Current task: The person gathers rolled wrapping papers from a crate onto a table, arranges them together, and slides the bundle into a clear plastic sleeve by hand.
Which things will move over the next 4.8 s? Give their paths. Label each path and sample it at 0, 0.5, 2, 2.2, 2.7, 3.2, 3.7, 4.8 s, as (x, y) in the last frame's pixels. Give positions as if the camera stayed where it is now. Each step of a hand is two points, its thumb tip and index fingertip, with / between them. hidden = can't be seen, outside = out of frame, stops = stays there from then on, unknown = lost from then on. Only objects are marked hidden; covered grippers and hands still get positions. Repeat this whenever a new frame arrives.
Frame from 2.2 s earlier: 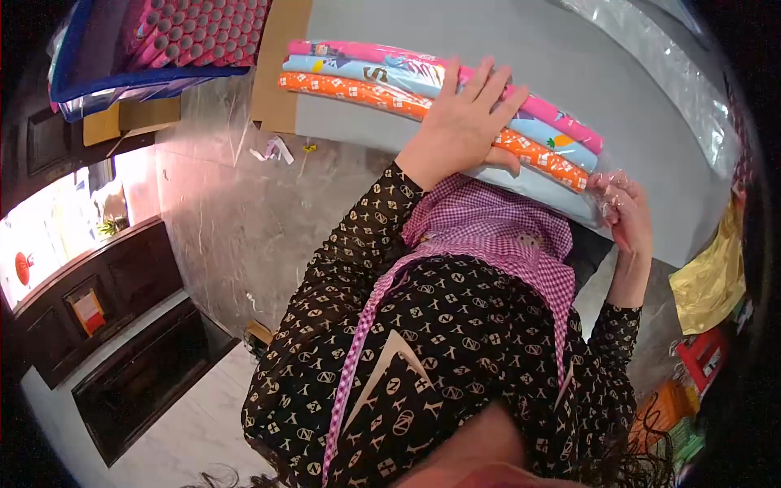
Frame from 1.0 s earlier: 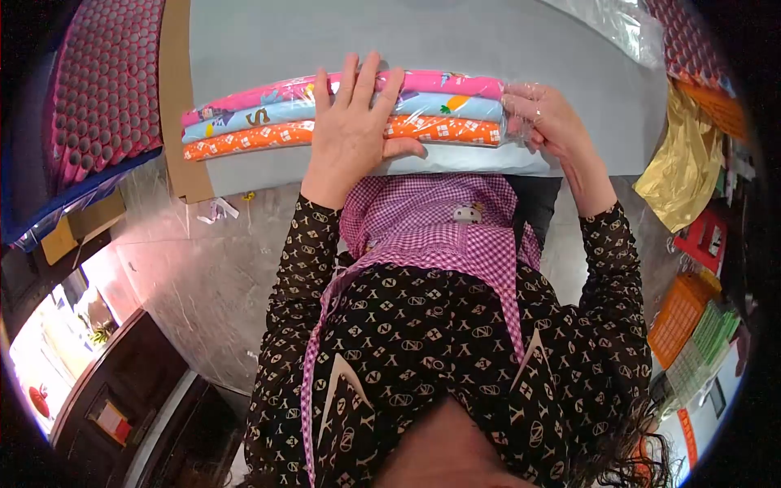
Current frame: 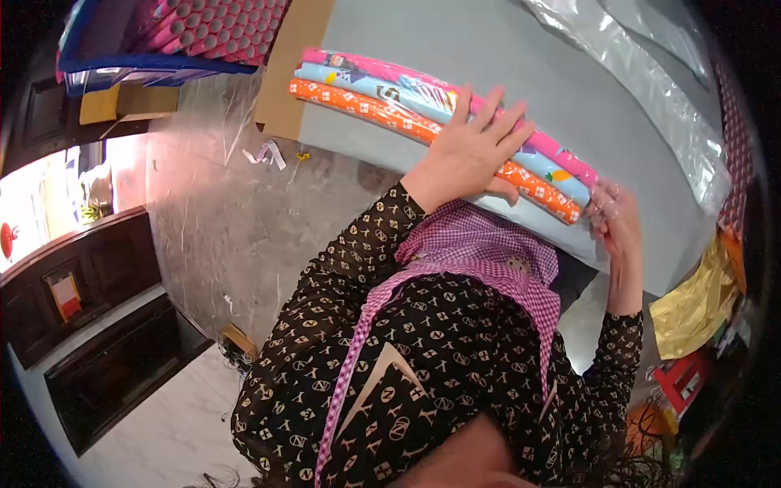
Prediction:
bundle of three wrapping paper rolls in a clear plastic sleeve: (449, 117) (450, 117) (457, 124) (453, 121) (453, 119) (453, 122) (460, 126) (464, 128)
right hand: (594, 184)/(590, 187) (593, 183)/(593, 191) (598, 186)/(596, 196) (598, 184)/(599, 193) (601, 180)/(601, 191) (600, 181)/(602, 192) (599, 185)/(598, 194) (587, 202)/(587, 213)

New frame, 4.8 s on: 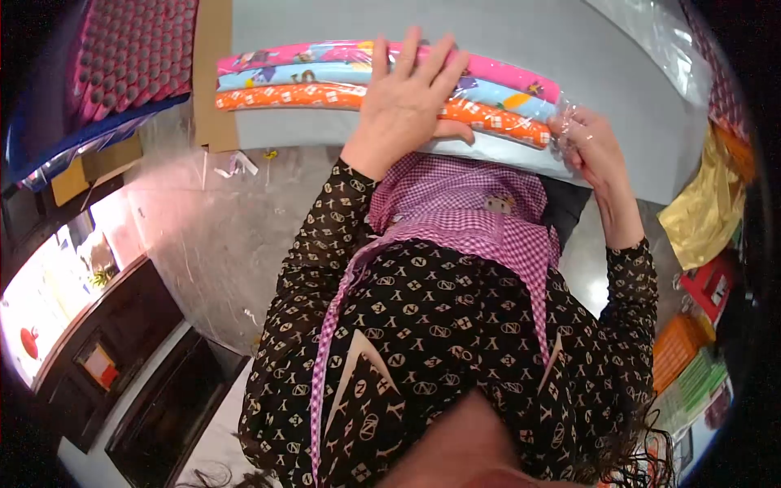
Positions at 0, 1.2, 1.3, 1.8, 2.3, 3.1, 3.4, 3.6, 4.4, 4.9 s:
bundle of three wrapping paper rolls in a clear plastic sleeve: (388, 79) (386, 78) (386, 77) (387, 80) (403, 78) (404, 76) (383, 75) (380, 77) (386, 78) (375, 74)
right hand: (552, 117)/(557, 130) (551, 118)/(558, 130) (551, 116)/(557, 128) (550, 108)/(558, 123) (570, 114)/(563, 121) (569, 149)/(563, 126) (554, 138)/(551, 118) (568, 123)/(563, 112) (543, 133)/(546, 140) (543, 126)/(547, 139)

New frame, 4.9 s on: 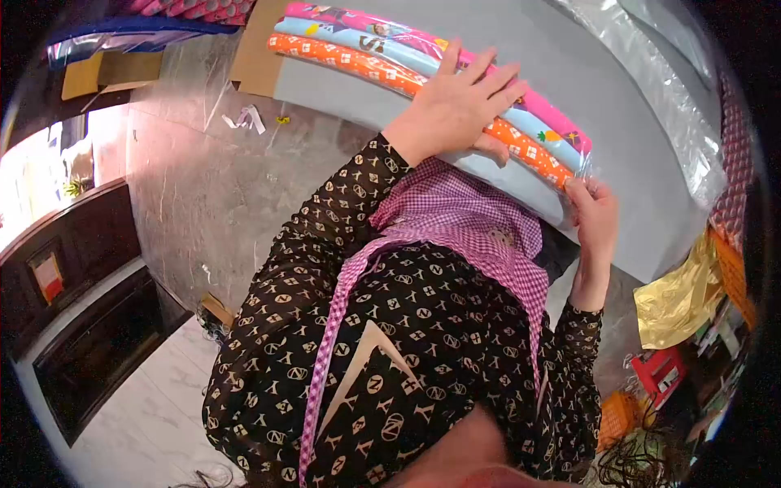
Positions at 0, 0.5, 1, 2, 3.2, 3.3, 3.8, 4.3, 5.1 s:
bundle of three wrapping paper rolls in a clear plastic sleeve: (442, 76) (441, 76) (442, 75) (458, 80) (475, 87) (478, 84) (496, 104) (510, 108) (501, 97)
left hand: (504, 156)/(524, 87) (508, 158)/(524, 86) (506, 159)/(526, 86) (507, 153)/(525, 81) (551, 179)/(569, 156) (558, 201)/(574, 191) (540, 190)/(551, 184) (531, 225)/(549, 221) (517, 225)/(538, 218)
right hand: (570, 178)/(569, 191) (570, 176)/(569, 186) (578, 169)/(573, 175) (578, 156)/(576, 165) (532, 130)/(556, 97) (530, 129)/(553, 96) (518, 121)/(552, 98) (526, 123)/(559, 106) (520, 120)/(552, 100)

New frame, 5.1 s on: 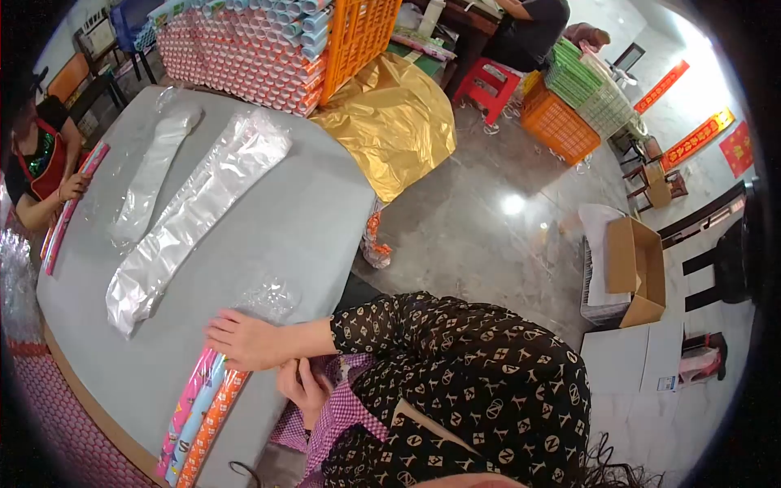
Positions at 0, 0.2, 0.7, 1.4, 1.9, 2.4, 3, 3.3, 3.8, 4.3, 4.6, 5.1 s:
bundle of three wrapping paper rolls in a clear plastic sleeve: (212, 383) (215, 381) (214, 378) (202, 401) (203, 396) (203, 397) (198, 409) (202, 409) (201, 406) (202, 404) (206, 407) (212, 412)
left hand: (313, 367)/(299, 357) (310, 370)/(297, 359) (317, 366)/(307, 358) (230, 380)/(194, 375) (233, 371)/(194, 360) (233, 370)/(194, 359) (235, 369)/(195, 364) (238, 373)/(197, 368) (237, 374)/(197, 370) (235, 376)/(194, 372) (241, 378)/(198, 373) (243, 377)/(201, 369)
right hand: (229, 366)/(209, 342) (228, 366)/(209, 342) (230, 367)/(210, 341) (229, 357)/(207, 335) (241, 349)/(216, 325) (259, 318)/(244, 311) (245, 315)/(237, 307) (249, 312)/(244, 305) (249, 312)/(249, 306) (238, 302)/(239, 294) (236, 303)/(235, 293) (245, 303)/(241, 297)

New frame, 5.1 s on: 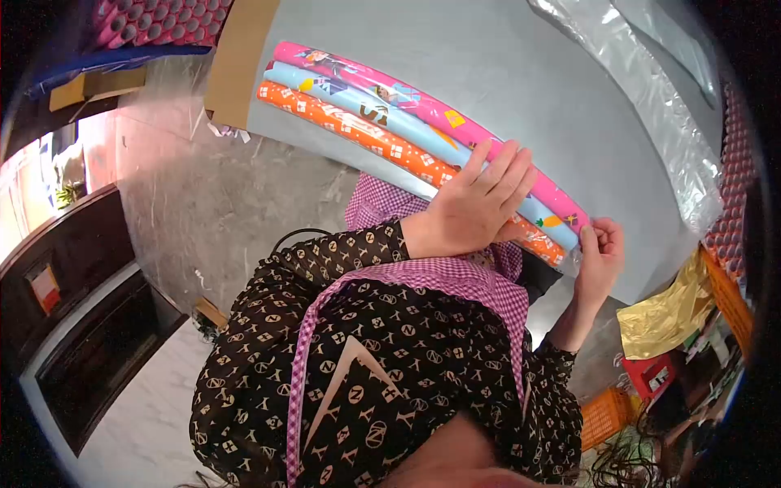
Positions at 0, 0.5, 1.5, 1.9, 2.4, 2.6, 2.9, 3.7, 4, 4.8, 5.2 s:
bundle of three wrapping paper rolls in a clear plastic sleeve: (432, 140) (429, 144) (453, 150) (449, 147) (449, 148) (448, 145) (445, 143) (444, 140) (455, 152) (464, 159) (448, 144)
left hand: (518, 233)/(529, 172) (517, 231)/(528, 168) (519, 221)/(532, 167) (519, 224)/(531, 168) (518, 224)/(530, 169) (520, 223)/(529, 169) (521, 223)/(530, 169) (521, 218)/(535, 171) (520, 214)/(533, 170) (519, 213)/(537, 170) (522, 219)/(534, 174)
right hand: (587, 226)/(592, 219) (587, 219)/(593, 218) (573, 238)/(582, 231) (575, 234)/(584, 228) (574, 231)/(582, 225) (574, 232)/(582, 225) (576, 230)/(587, 219) (578, 218)/(583, 210) (586, 241)/(597, 233) (562, 245)/(571, 247) (562, 244)/(571, 247)

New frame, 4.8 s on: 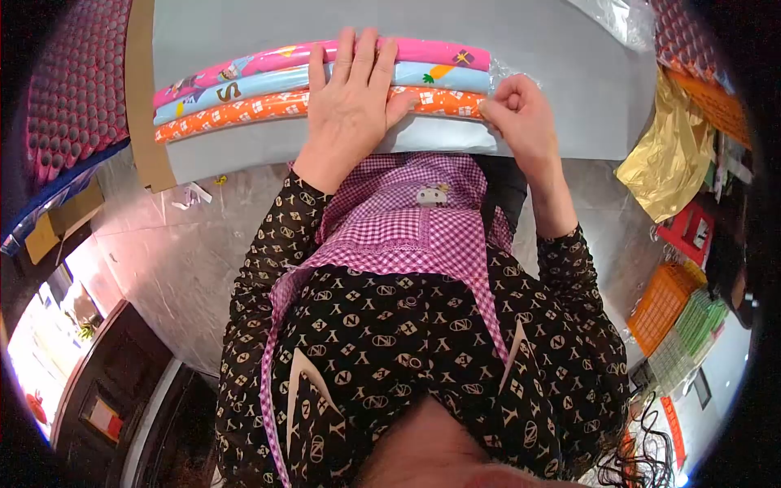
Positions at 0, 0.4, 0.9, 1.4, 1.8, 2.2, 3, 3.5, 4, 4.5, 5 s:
bundle of three wrapping paper rolls in a clear plastic sleeve: (317, 79) (303, 80) (313, 78) (315, 78) (323, 78) (318, 88) (286, 145) (282, 135) (311, 89) (325, 76) (328, 65)
left hand: (409, 95)/(389, 43) (411, 97)/(384, 47) (399, 92)/(380, 42) (392, 90)/(373, 40) (181, 84)/(164, 72) (142, 107)/(158, 96) (108, 190)/(124, 178) (108, 183)/(121, 165) (139, 108)/(151, 100) (172, 93)/(175, 100) (176, 74)/(154, 73)
right hand: (483, 102)/(495, 99) (483, 101)/(495, 99) (493, 116)/(496, 60) (483, 91)/(479, 56) (493, 95)/(494, 84) (511, 107)/(505, 92) (498, 170)/(511, 157) (498, 142)/(506, 133) (514, 103)/(514, 102) (505, 73)/(504, 74) (499, 64)/(498, 62)

